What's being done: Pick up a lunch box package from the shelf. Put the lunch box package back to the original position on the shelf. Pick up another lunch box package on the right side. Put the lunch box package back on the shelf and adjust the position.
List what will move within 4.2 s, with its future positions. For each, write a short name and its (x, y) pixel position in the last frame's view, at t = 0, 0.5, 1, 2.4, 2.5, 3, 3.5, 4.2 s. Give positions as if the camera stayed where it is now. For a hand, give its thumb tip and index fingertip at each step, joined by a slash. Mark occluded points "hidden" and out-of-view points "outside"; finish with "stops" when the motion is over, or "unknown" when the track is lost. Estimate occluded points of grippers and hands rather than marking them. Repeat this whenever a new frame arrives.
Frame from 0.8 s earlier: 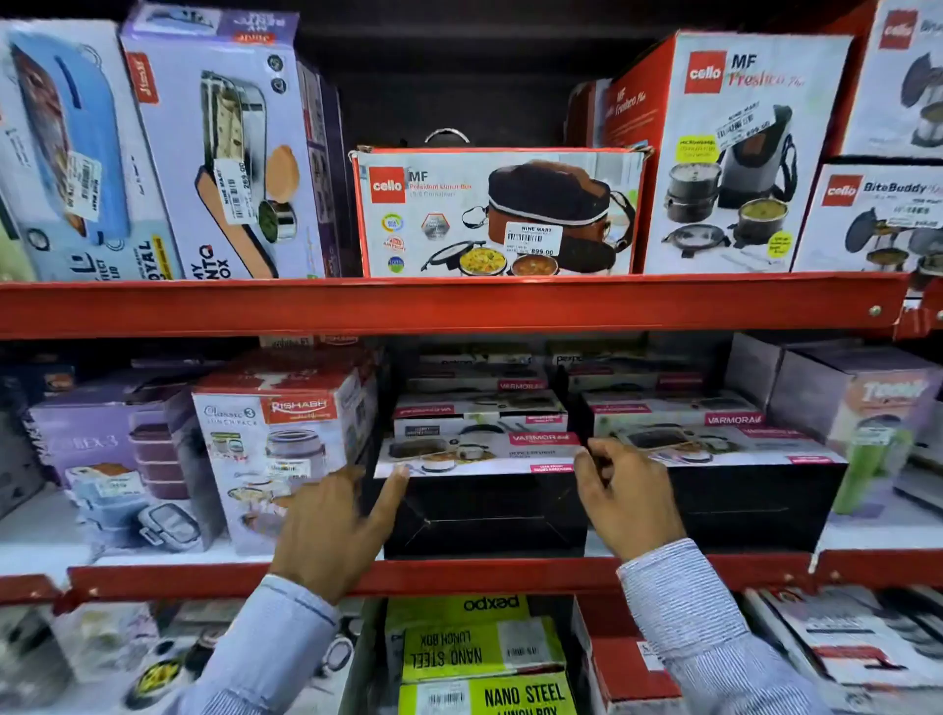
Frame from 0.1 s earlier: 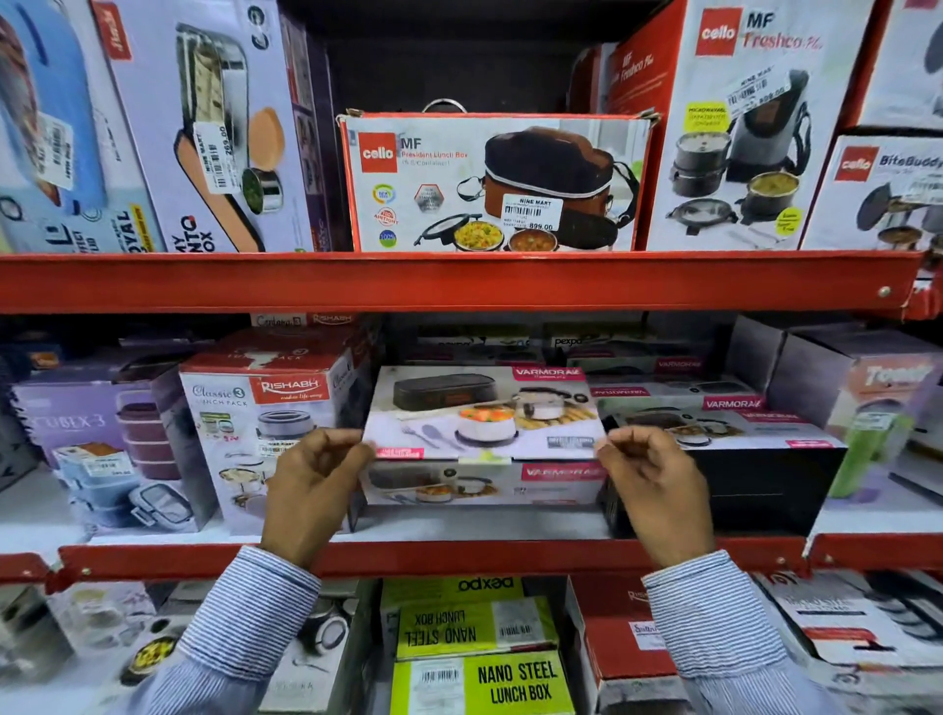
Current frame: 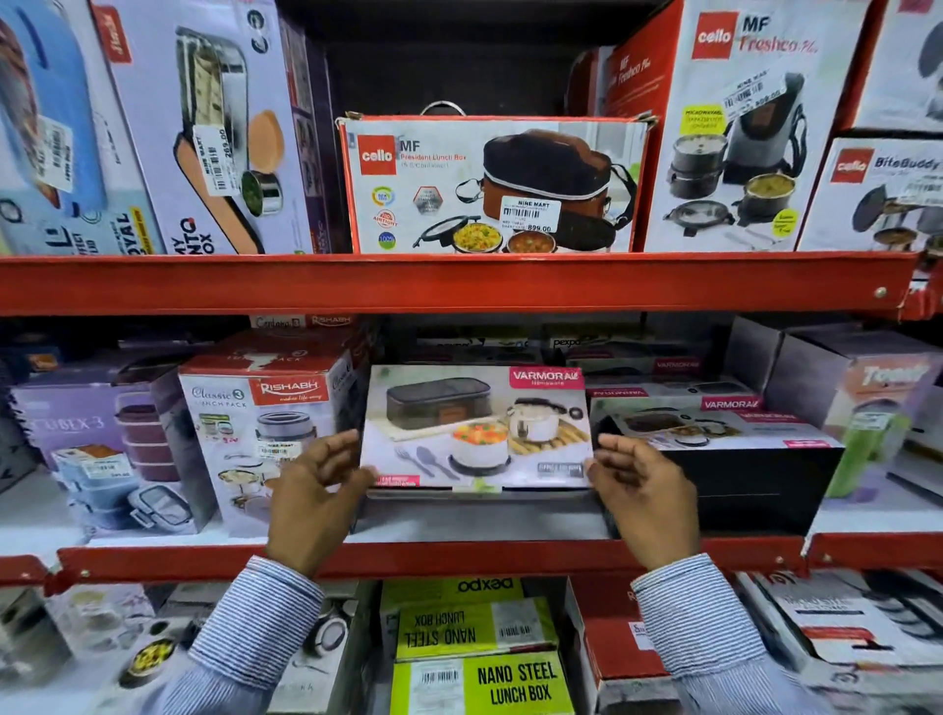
white and pink Varmora lunch box package: (477, 431) (480, 472) stops
white and pink Varmora lunch box package: (725, 470) (725, 470) (725, 470) (785, 434) (766, 424) (726, 459) (714, 469) (722, 477)
left hand: (371, 475)/(363, 440) (384, 525)/(376, 494) (392, 518)/(384, 495) (661, 397)/(653, 447) (640, 413)/(635, 438) (626, 500)/(608, 459) (633, 510)/(597, 475) (636, 520)/(600, 490)
right hand: (587, 466)/(597, 442) (568, 517)/(573, 494) (621, 522)/(620, 500) (857, 466)/(866, 426) (861, 449)/(859, 431) (807, 497)/(807, 479) (799, 511)/(795, 484) (815, 522)/(810, 494)

